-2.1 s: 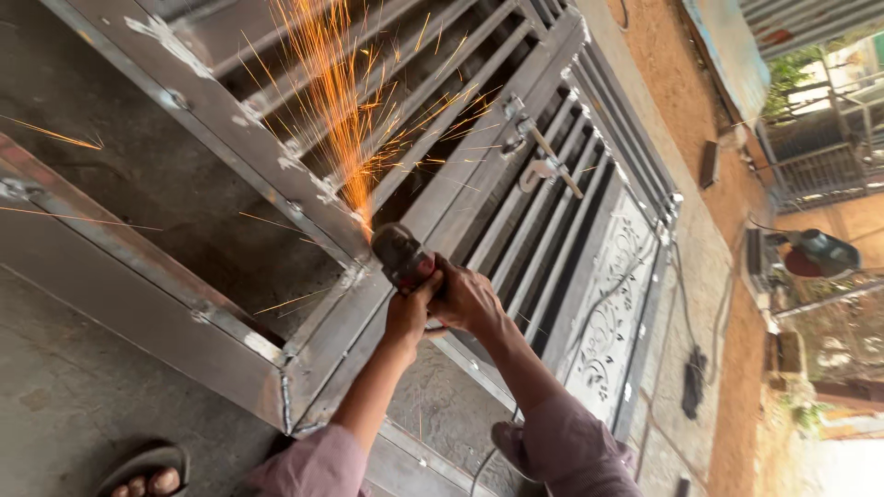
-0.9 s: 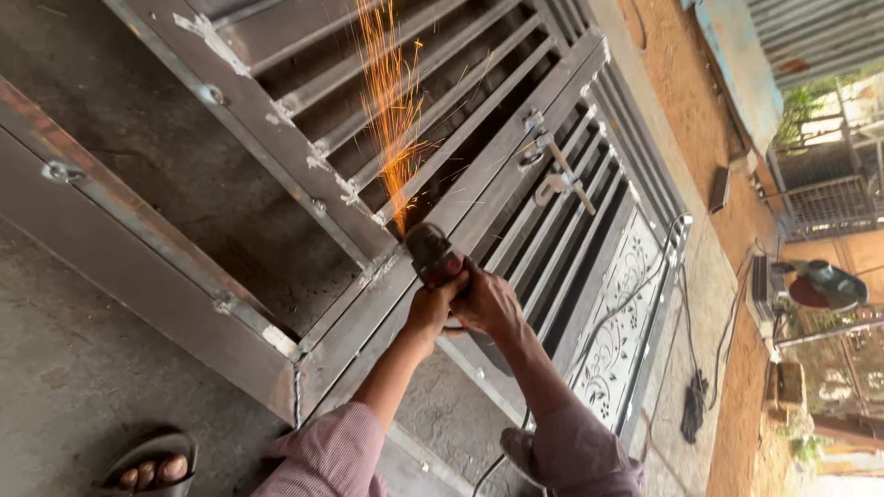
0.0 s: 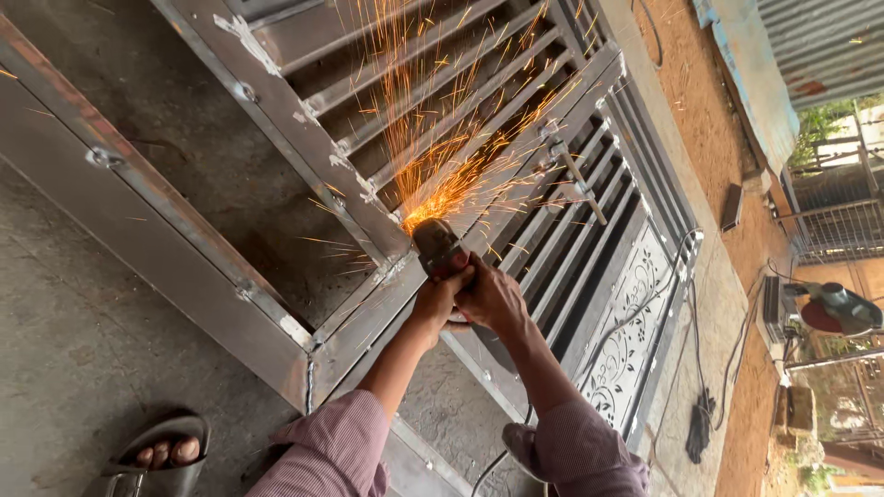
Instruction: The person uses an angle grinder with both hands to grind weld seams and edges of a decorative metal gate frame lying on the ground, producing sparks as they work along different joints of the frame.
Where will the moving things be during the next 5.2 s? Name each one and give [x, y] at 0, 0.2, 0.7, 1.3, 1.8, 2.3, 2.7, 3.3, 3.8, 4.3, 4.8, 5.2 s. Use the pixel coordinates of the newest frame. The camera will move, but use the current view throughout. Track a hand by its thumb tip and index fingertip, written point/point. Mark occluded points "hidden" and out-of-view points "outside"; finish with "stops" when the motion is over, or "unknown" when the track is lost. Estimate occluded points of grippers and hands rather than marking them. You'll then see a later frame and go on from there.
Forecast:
corded angle grinder: [447, 262] [448, 264] [451, 270] [448, 267] [438, 270] [442, 269] [445, 282] [443, 282] [440, 287] [446, 280] [434, 283] [443, 281]
left hand: [470, 269]/[470, 274] [473, 269]/[469, 276] [475, 276]/[472, 288] [471, 277]/[470, 288] [462, 276]/[456, 278] [467, 279]/[463, 279] [471, 290]/[469, 294] [467, 292]/[468, 297] [465, 297]/[463, 297] [467, 291]/[467, 294] [459, 288]/[456, 290] [467, 291]/[466, 293]
right hand: [459, 290]/[460, 261] [459, 283]/[458, 254] [457, 303]/[466, 262] [458, 293]/[460, 259] [451, 297]/[455, 257] [451, 298]/[454, 260] [457, 303]/[457, 262] [452, 305]/[450, 267] [454, 320]/[450, 268] [457, 309]/[454, 269] [446, 306]/[441, 272] [454, 303]/[455, 274]

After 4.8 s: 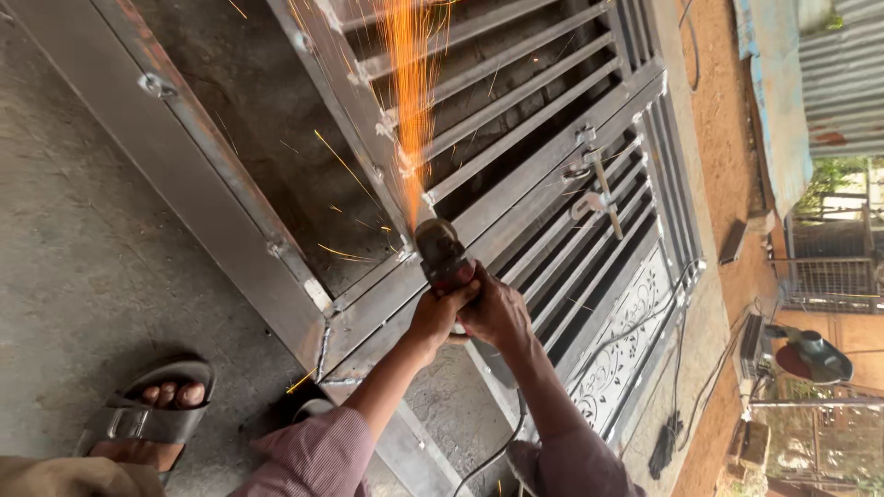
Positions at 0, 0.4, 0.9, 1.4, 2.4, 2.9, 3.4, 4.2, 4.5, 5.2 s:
corded angle grinder: [452, 272] [460, 271] [463, 270] [467, 268] stops
left hand: [476, 282]/[469, 282] [484, 286]/[479, 287] [485, 281]/[481, 286] [490, 279]/[485, 288] [492, 274]/[486, 283] [489, 273]/[480, 278] [496, 273]/[492, 291] [494, 280]/[487, 285] [494, 285]/[490, 286] [490, 279]/[487, 279]
right hand: [461, 297]/[461, 263] [468, 296]/[473, 266] [472, 291]/[471, 257] [474, 292]/[477, 264] [474, 286]/[482, 251] [477, 295]/[485, 250] [479, 287]/[482, 263] [476, 290]/[483, 259] [479, 295]/[483, 267] [472, 285]/[478, 262]

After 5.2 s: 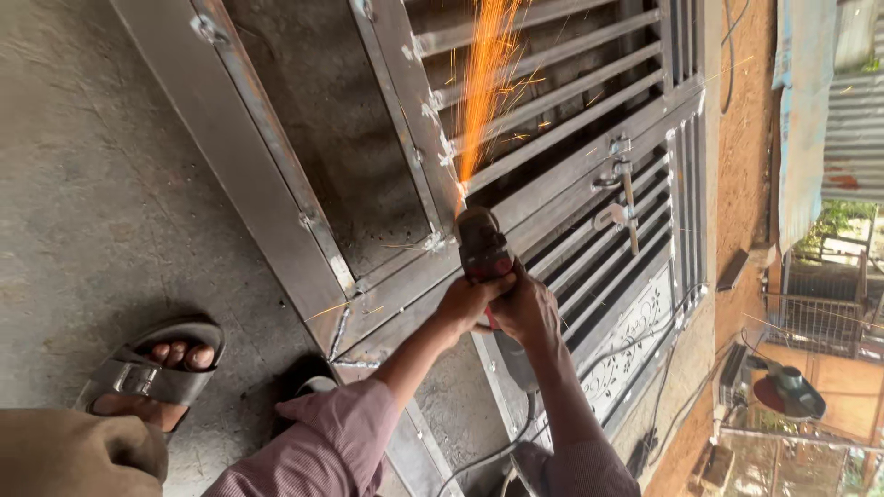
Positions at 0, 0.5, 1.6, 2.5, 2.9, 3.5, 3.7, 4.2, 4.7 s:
right hand: [489, 282]/[498, 260] [486, 291]/[494, 256] [486, 301]/[488, 268] [483, 295]/[489, 263] [477, 288]/[487, 259] [484, 290]/[492, 263] [481, 285]/[488, 261] [478, 295]/[488, 264] [475, 287]/[487, 261]

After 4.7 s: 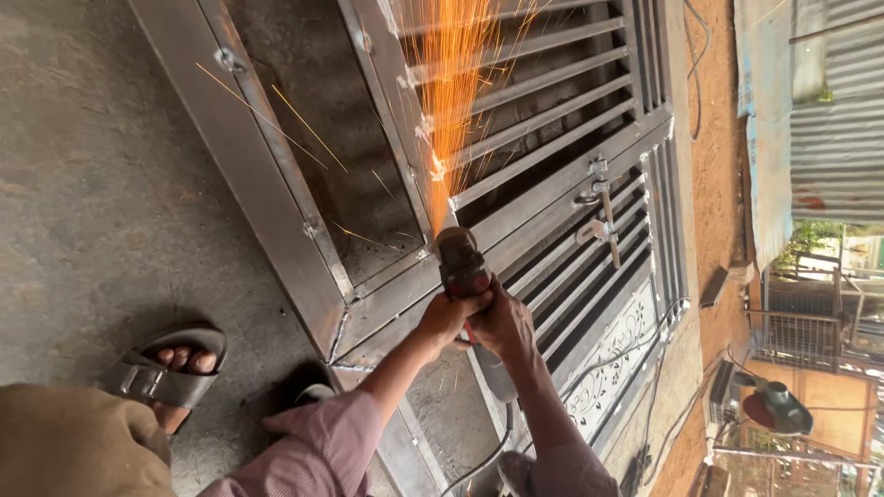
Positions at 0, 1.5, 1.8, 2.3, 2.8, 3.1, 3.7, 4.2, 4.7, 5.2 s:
corded angle grinder: [468, 280] [463, 283] [464, 284] [476, 302] [487, 403] [490, 378] [469, 315] [462, 312] [474, 299] [488, 310]
left hand: [490, 295]/[482, 297] [487, 293]/[479, 293] [488, 299]/[478, 302] [501, 314]/[484, 326] [508, 418]/[498, 418] [513, 398]/[497, 392] [487, 328]/[477, 315] [480, 325]/[466, 321] [496, 313]/[483, 309] [509, 324]/[500, 319]
right hand: [466, 300]/[476, 275] [474, 292]/[473, 274] [470, 307]/[475, 274] [477, 330]/[488, 319] [491, 425]/[514, 392] [495, 409]/[515, 367] [466, 348]/[490, 306] [472, 343]/[484, 305] [473, 334]/[488, 291] [490, 338]/[502, 298]

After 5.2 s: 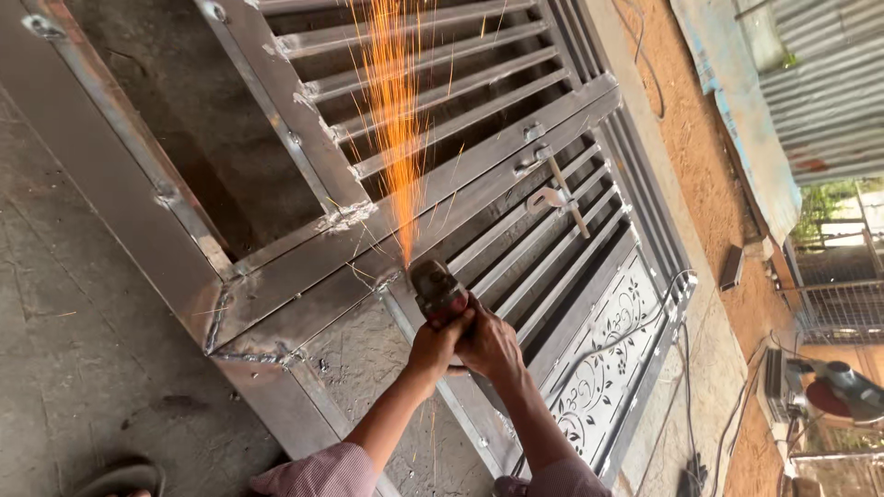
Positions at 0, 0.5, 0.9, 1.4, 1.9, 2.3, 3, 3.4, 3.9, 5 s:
corded angle grinder: [445, 304] [451, 291] [444, 298] [445, 290] [435, 295] [438, 301] [446, 296] [448, 290] [452, 290] [454, 285]
left hand: [468, 314]/[465, 314] [474, 303]/[472, 309] [469, 308]/[463, 306] [466, 302]/[463, 304] [458, 306]/[454, 305] [462, 311]/[458, 308] [468, 307]/[466, 309] [469, 301]/[467, 305] [474, 297]/[469, 302] [477, 296]/[471, 298]
right hand: [450, 333]/[458, 288] [455, 320]/[465, 281] [452, 319]/[459, 280] [451, 306]/[457, 274] [442, 316]/[452, 279] [449, 325]/[453, 284] [453, 320]/[454, 284] [447, 314]/[452, 282] [455, 313]/[459, 278] [464, 304]/[465, 288]

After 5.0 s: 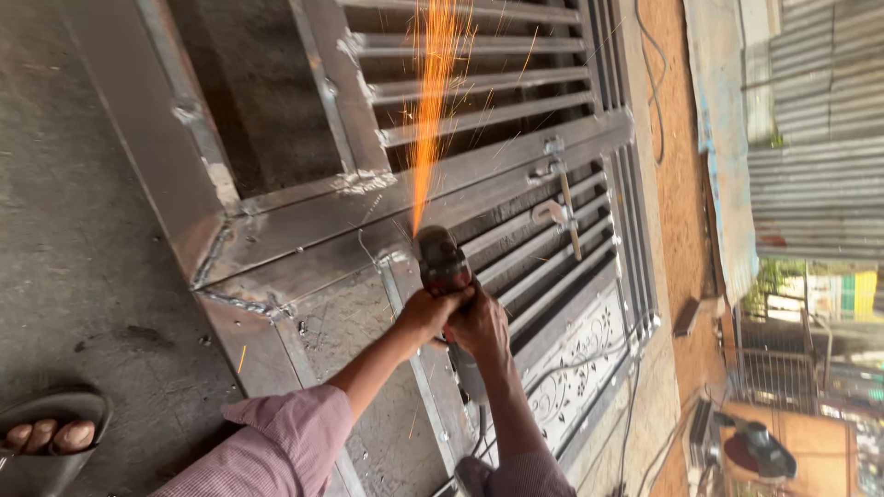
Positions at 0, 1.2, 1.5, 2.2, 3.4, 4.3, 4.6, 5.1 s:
corded angle grinder: [447, 277] [438, 286] [430, 286] [422, 286] [426, 291] [432, 287] stops
left hand: [471, 293]/[460, 294] [460, 302]/[453, 300] [454, 303]/[446, 302] [447, 300]/[438, 296] [450, 307]/[443, 304] [454, 304]/[451, 304] [451, 306]/[447, 304] [455, 309]/[452, 309]
right hand: [454, 298]/[457, 283] [442, 307]/[449, 275] [437, 312]/[442, 285] [430, 314]/[437, 281] [433, 317]/[439, 283] [437, 310]/[440, 280] [434, 314]/[439, 283] [437, 319]/[442, 288]

